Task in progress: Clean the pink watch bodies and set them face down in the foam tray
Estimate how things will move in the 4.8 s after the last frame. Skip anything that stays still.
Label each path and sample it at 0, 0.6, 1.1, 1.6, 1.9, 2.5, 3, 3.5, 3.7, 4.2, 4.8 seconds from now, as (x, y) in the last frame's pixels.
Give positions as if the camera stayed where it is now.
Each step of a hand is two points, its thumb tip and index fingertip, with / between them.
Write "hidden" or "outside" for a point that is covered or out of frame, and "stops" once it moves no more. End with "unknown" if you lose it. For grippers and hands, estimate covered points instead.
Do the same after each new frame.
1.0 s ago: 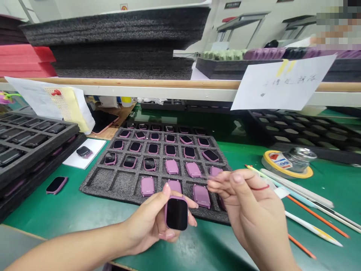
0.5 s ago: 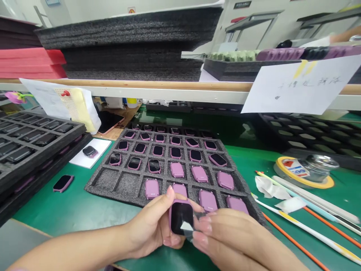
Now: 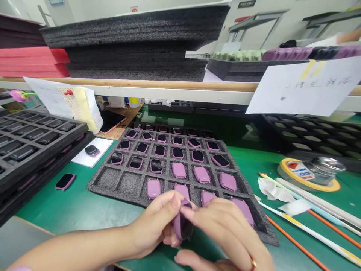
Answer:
pink watch body: (183, 221) (182, 219) (132, 180) stops
pink watch body: (156, 166) (156, 166) (154, 167) (153, 168) (157, 160) (164, 172) (174, 190) (190, 220) (200, 222) (202, 227) (204, 226)
pink watch body: (221, 161) (221, 161) (221, 161) (221, 161) (221, 161) (210, 176) (199, 192) (185, 211) (191, 215) (192, 222) (193, 222)
pink watch body: (136, 163) (136, 163) (136, 163) (136, 163) (136, 163) (146, 173) (159, 187) (178, 208) (183, 210) (182, 218) (183, 218)
pink watch body: (117, 159) (117, 159) (117, 159) (124, 154) (129, 152) (141, 163) (154, 178) (172, 199) (174, 208) (173, 216) (173, 215)
left hand: (183, 194)/(192, 215) (182, 184)/(191, 215) unknown
right hand: (183, 250)/(182, 211) (182, 231)/(184, 198) (126, 191)/(130, 171) (150, 173)/(146, 162) (156, 165)/(155, 155) unknown

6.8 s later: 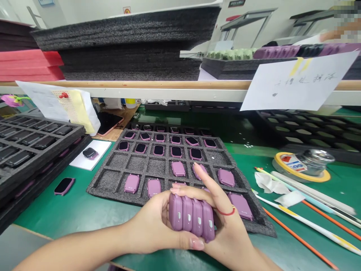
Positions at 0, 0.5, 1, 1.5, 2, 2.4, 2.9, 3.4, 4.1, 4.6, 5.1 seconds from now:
pink watch body: (208, 221) (209, 221) (202, 220) (198, 224) (197, 224) (198, 231) (203, 221) (201, 224) (206, 225) (196, 224) (203, 230)
pink watch body: (197, 218) (198, 218) (192, 216) (188, 219) (187, 222) (188, 229) (193, 220) (190, 220) (195, 221) (187, 219) (193, 229)
pink watch body: (187, 215) (188, 213) (183, 211) (178, 216) (177, 221) (177, 229) (183, 220) (180, 219) (184, 217) (177, 215) (182, 230)
pink watch body: (176, 212) (176, 209) (173, 207) (169, 212) (166, 221) (168, 230) (173, 223) (170, 220) (174, 213) (168, 212) (172, 235)
left hand: (212, 252)/(208, 219) (191, 214)/(191, 203) (194, 217)/(190, 200) (202, 243)/(196, 202) (204, 252)/(199, 210) (198, 244)/(202, 218) (200, 256)/(200, 195) (207, 248)/(201, 206) outside/(180, 174) (211, 253)/(201, 208) (202, 260)/(206, 210)
right hand: (175, 229)/(191, 174) (179, 222)/(200, 168) (176, 221)/(192, 170) (172, 228)/(183, 179) (221, 221)/(201, 166) (200, 211)/(174, 175) (169, 241)/(184, 166) (202, 197)/(182, 172) (175, 225)/(190, 174) (174, 244)/(185, 180) (171, 248)/(182, 167)

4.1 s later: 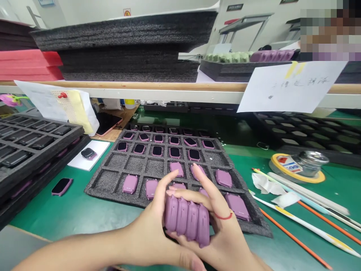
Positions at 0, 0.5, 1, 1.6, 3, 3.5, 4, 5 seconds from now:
pink watch body: (203, 225) (195, 224) (199, 228) (199, 221) (180, 215) (182, 212) (183, 210) (156, 168)
pink watch body: (192, 221) (185, 219) (189, 229) (190, 223) (167, 217) (169, 215) (169, 211) (172, 207)
pink watch body: (182, 217) (174, 215) (179, 230) (180, 224) (162, 219) (162, 217) (161, 215) (156, 212)
pink watch body: (171, 213) (165, 212) (169, 235) (170, 226) (157, 220) (156, 218) (154, 215) (149, 216)
small clear plastic film: hidden hidden hidden hidden (207, 197) (186, 215) hidden hidden
left hand: outside/(178, 175) (208, 253)/(198, 208) (199, 260)/(203, 210) (189, 239)/(194, 197) (170, 199)/(195, 207) (171, 203)/(186, 199) (177, 199)/(182, 193) (165, 181)/(182, 208)
right hand: (173, 225)/(188, 174) (171, 244)/(183, 180) (168, 249)/(180, 168) (166, 235)/(187, 166) (224, 218)/(216, 220) (183, 239)/(178, 228) (178, 224)/(183, 191) (168, 229)/(177, 213)

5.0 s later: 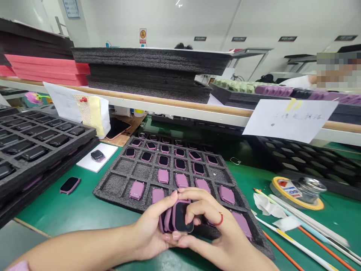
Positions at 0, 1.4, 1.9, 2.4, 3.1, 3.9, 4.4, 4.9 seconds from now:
pink watch body: (183, 216) (185, 225) (186, 230) (194, 212) (144, 170) stops
pink watch body: (169, 218) (173, 221) (174, 218) (172, 220) (184, 230) (187, 219) stops
pink watch body: (162, 221) (165, 222) (167, 216) (164, 224) (168, 230) (171, 221) stops
small clear plastic film: hidden hidden hidden hidden hidden (220, 194) (206, 205) (189, 218)
left hand: (179, 190)/(192, 218) (183, 196)/(195, 218) (187, 200)/(189, 219) (183, 192)/(193, 215) (184, 200)/(199, 223) (184, 192)/(202, 213) (186, 192)/(199, 212) (184, 192)/(194, 211)

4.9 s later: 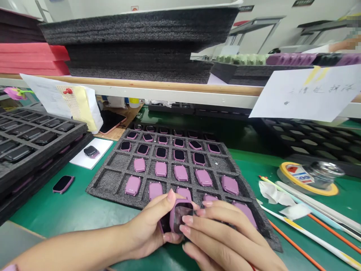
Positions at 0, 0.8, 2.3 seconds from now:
pink watch body: (182, 217) (205, 182) (226, 165)
pink watch body: (165, 222) (169, 212) (179, 218)
small clear plastic film: (184, 218) hidden (222, 181)
left hand: (178, 190)/(191, 208) (201, 227)/(186, 217) (180, 187)/(199, 215)
right hand: (191, 245)/(180, 231) (202, 186)/(201, 172) (230, 189)/(229, 184)

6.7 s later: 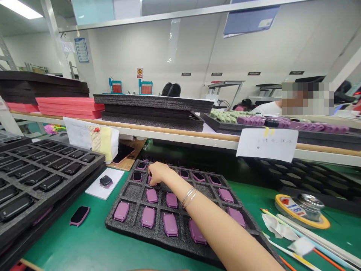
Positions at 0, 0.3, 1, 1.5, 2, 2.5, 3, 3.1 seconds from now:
stack of five pink watch bodies: (151, 178) (165, 177) (215, 244) (217, 247) (215, 250) (205, 252) (213, 258) (214, 252)
right hand: (147, 179)/(150, 176) (159, 184)/(159, 171) (198, 256)/(207, 203) (201, 258)/(215, 200) (201, 263)/(212, 203) (234, 265)/(214, 199) outside/(200, 199) (196, 269)/(207, 196)

